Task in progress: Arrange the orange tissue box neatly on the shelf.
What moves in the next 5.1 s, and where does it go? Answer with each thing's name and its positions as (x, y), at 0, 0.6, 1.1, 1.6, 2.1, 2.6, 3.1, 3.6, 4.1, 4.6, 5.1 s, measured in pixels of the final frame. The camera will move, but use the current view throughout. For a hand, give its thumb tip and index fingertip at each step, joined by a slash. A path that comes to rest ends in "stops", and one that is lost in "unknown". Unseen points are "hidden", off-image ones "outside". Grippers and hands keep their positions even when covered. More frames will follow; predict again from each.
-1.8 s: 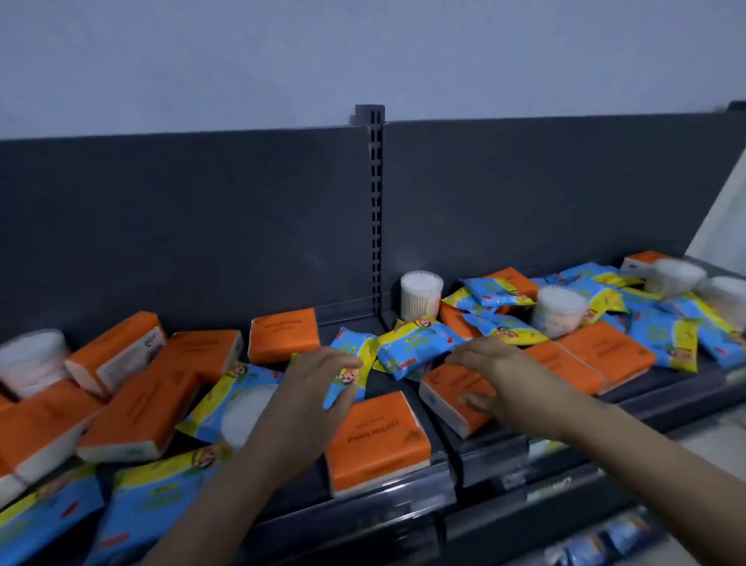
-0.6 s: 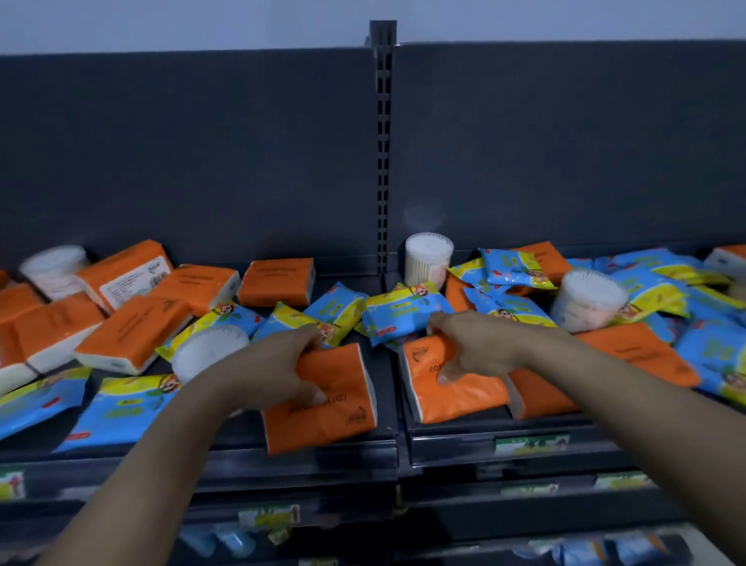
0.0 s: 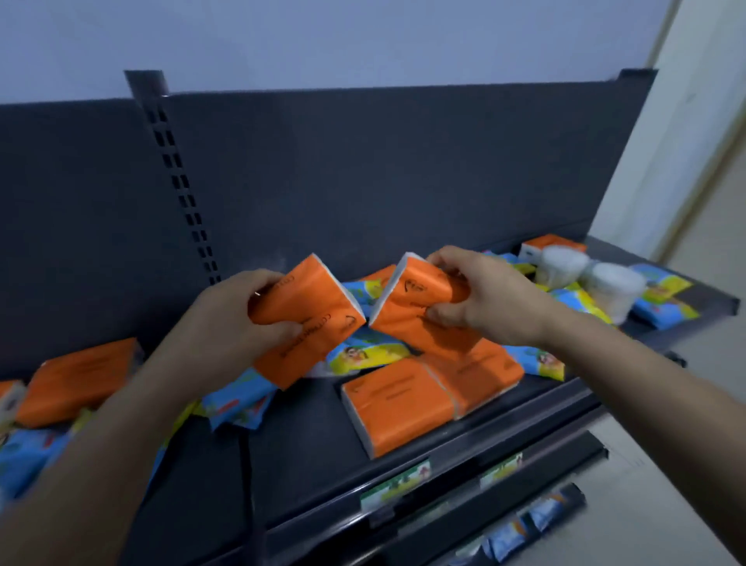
orange tissue pack: (303, 320) (552, 250) (579, 210) (579, 204) (555, 207) (537, 220) (526, 225) (524, 225) (515, 232) (524, 226) (576, 234)
orange tissue pack: (427, 306) (623, 245) (642, 214) (613, 210) (590, 227) (572, 233) (563, 235) (574, 227) (579, 218) (580, 227) (592, 207)
left hand: (302, 331)/(301, 287) (552, 254)/(551, 223) (580, 211)/(582, 187) (583, 204)/(579, 186) (561, 205)/(556, 187) (544, 215)/(543, 199) (534, 220)/(531, 202) (535, 220)/(531, 202) (528, 226)/(523, 207) (538, 222)/(535, 201) (597, 221)/(590, 204)
right hand: (427, 312)/(420, 275) (645, 243)/(630, 213) (661, 211)/(647, 185) (628, 204)/(613, 187) (599, 219)/(581, 204) (580, 224)/(560, 210) (570, 223)/(551, 212) (561, 228)/(542, 215) (550, 252)/(523, 231) (569, 228)/(548, 210) (597, 207)/(581, 205)

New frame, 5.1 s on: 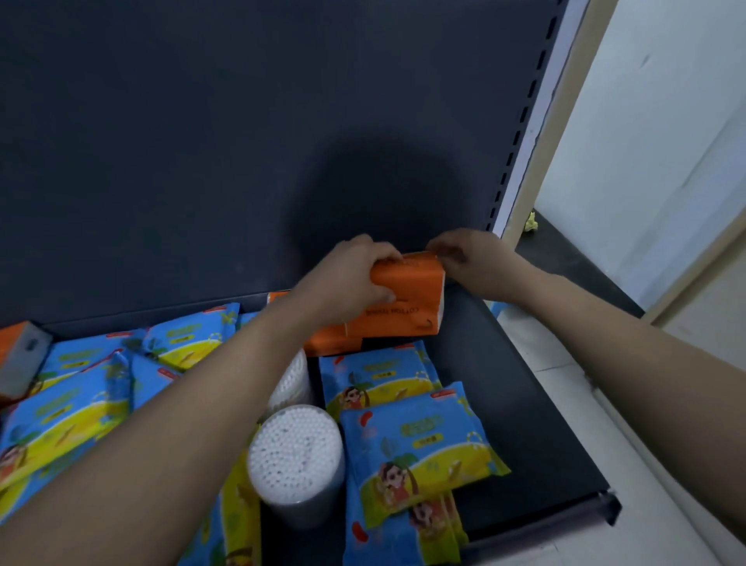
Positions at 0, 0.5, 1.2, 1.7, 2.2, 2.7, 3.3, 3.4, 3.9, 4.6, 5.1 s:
orange tissue pack: (396, 296) (411, 307) (402, 305) (407, 302) (407, 304) (427, 297) (427, 297) (427, 297) (427, 297) (427, 297) hidden
orange tissue pack: (420, 257) (399, 271) (399, 271) (399, 271) (399, 271) (399, 271) (399, 271) (399, 271) (399, 271) (399, 271) hidden
orange tissue pack: (321, 333) (321, 333) (318, 305) (331, 303) (331, 303) (331, 295) stops
blue wet wipe pack: (227, 525) (227, 525) (227, 525) (227, 525) (227, 525) (227, 525) (227, 525) (227, 525) (219, 502) (5, 538) outside
blue wet wipe pack: (420, 450) (420, 450) (420, 450) (420, 450) (420, 450) (420, 450) (420, 450) (420, 450) (435, 447) (179, 469) outside
left hand: (397, 292)/(404, 254) (366, 294)/(365, 260) (302, 286)/(305, 271) (309, 287)/(308, 277) (298, 296)/(303, 275) (258, 328)/(267, 319) (228, 511)/(182, 445) (236, 526)/(171, 450) (244, 542)/(157, 489) outside unknown
right hand: (436, 255)/(422, 244) (428, 307)/(422, 253) (401, 306)/(385, 252) (407, 306)/(389, 249) (397, 306)/(379, 252) (354, 340)/(341, 310) (378, 479)/(390, 385) (377, 479)/(394, 384) (413, 448)/(418, 410) (170, 476)/(167, 417) outside

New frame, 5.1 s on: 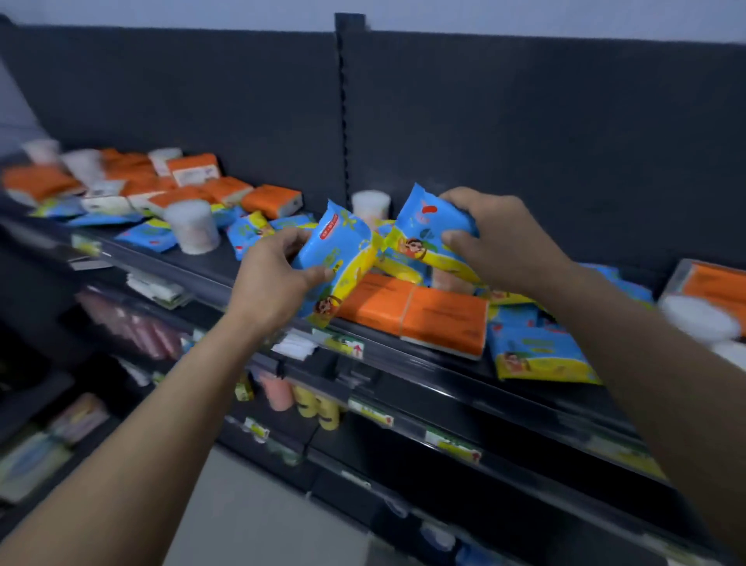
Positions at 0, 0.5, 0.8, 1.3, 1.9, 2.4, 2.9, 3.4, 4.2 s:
blue wet wipe pack: (333, 261) (164, 229) (143, 191) (144, 152) (169, 144) (193, 139) (230, 154) (227, 167) (213, 168)
blue wet wipe pack: (434, 236) (247, 201) (223, 167) (220, 156) (225, 151) (243, 156) (273, 171) (256, 166) (240, 173)
left hand: (332, 270)/(326, 248) (159, 236)/(151, 217) (136, 195)/(128, 178) (132, 159)/(126, 141) (154, 148)/(154, 136) (182, 141)/(183, 130) (217, 153)/(225, 145) (212, 162)/(222, 157) (194, 155)/(203, 156)
right hand: (448, 232)/(435, 206) (255, 193)/(245, 177) (226, 161)/(215, 149) (214, 149)/(211, 135) (219, 144)/(217, 132) (234, 148)/(235, 135) (263, 162)/(266, 153) (246, 159)/(246, 150) (227, 165)/(224, 163)

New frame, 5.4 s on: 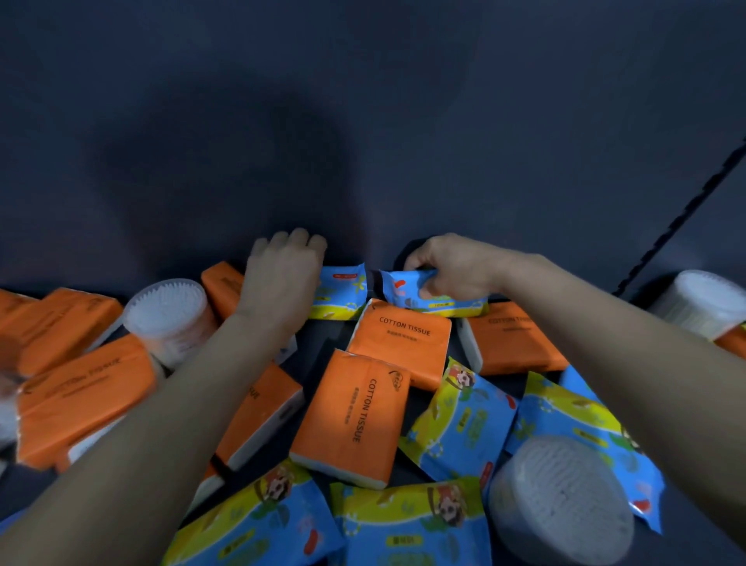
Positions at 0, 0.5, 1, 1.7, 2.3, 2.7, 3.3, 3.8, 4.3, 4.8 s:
blue wet wipe pack: (329, 292) (279, 285) (279, 285) (279, 285) (279, 285) (279, 285) (279, 285) hidden hidden hidden
blue wet wipe pack: (429, 293) (426, 283) (411, 275) (420, 290) (442, 281) (442, 281) (442, 281) (442, 281) hidden hidden
orange tissue pack: (401, 341) (409, 341) (396, 333) (369, 312) (413, 310) (438, 316) (659, 388) outside outside outside
orange tissue pack: (511, 338) (511, 338) (511, 338) (511, 338) (520, 337) (530, 326) outside outside outside outside
left hand: (314, 268)/(312, 256) (393, 355)/(391, 296) (374, 341)/(377, 291) (342, 308)/(364, 273) (379, 320)/(394, 286) (403, 329)/(409, 288) (611, 375)/(622, 331) outside outside outside
right hand: (422, 291)/(403, 281) (447, 279)/(436, 274) (423, 280)/(412, 262) (455, 271)/(471, 255) (505, 355)/(506, 299) (522, 330)/(511, 282) outside outside outside outside

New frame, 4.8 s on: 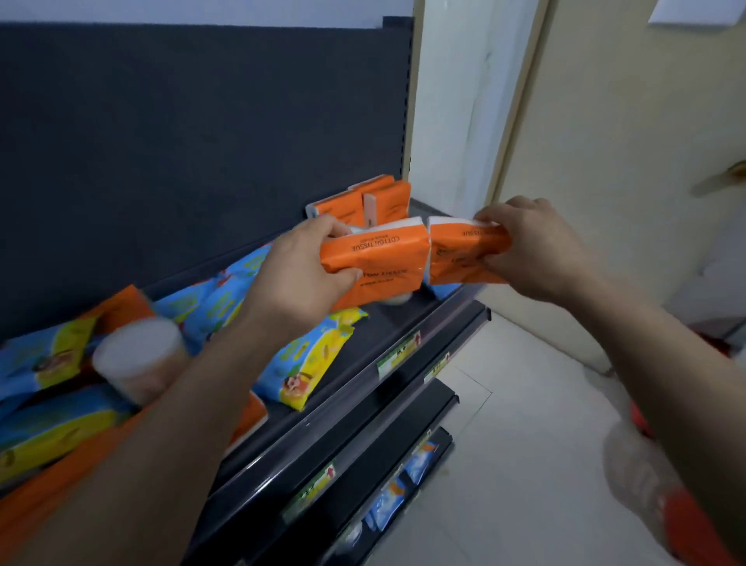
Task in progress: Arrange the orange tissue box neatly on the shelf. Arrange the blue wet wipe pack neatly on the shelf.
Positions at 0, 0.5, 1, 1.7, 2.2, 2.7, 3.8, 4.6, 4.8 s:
orange tissue pack: (373, 264) (368, 183) (372, 192) (345, 225) (346, 225) (361, 213) stops
orange tissue pack: (469, 251) (436, 180) (423, 180) (398, 201) (396, 205) (401, 202) (414, 197) stops
blue wet wipe pack: (437, 267) (437, 267) (437, 267) (437, 267) (437, 267) (437, 267) (437, 267) (465, 243) (473, 238)
left hand: (358, 268)/(355, 242) (360, 183)/(354, 163) (371, 186)/(366, 172) (340, 213)/(326, 203) (337, 218)/(325, 200) (373, 206)/(367, 199) (425, 226)/(423, 220) (446, 259)/(425, 259) (453, 259)/(418, 266)
right hand: (493, 250)/(475, 214) (452, 177)/(438, 153) (432, 179)/(415, 166) (403, 201)/(392, 177) (400, 202)/(392, 181) (407, 190)/(394, 183) (432, 242)/(428, 230) (457, 240)/(463, 232) (466, 229)/(465, 228)

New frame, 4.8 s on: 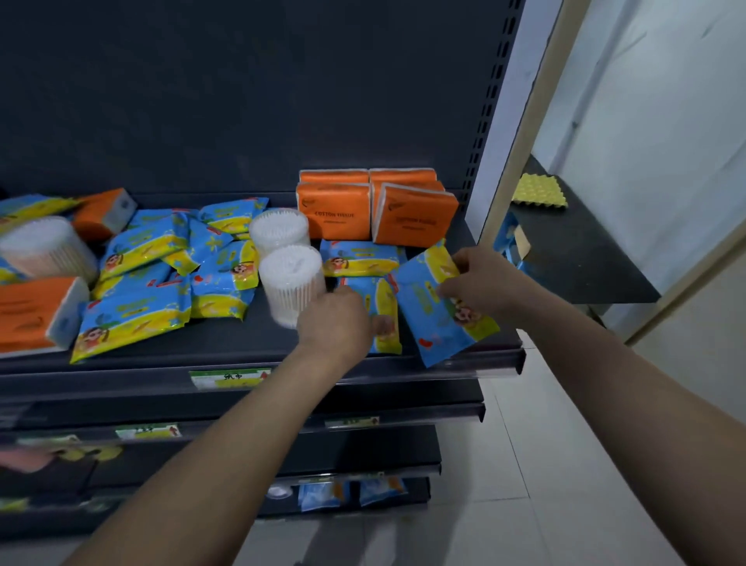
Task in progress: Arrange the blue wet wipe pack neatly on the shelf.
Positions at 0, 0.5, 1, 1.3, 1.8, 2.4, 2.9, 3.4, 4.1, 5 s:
blue wet wipe pack: (441, 305) (445, 273) (300, 222) (65, 234) outside outside outside outside outside outside
blue wet wipe pack: (371, 314) (364, 288) (177, 242) outside outside outside outside outside outside outside
left hand: (390, 315)/(343, 298) (373, 294)/(351, 279) (182, 257)/(159, 240) outside outside outside outside outside outside outside
right hand: (437, 286)/(443, 285) (445, 252)/(441, 235) (297, 207)/(291, 186) (55, 219)/(51, 202) outside outside outside outside outside outside

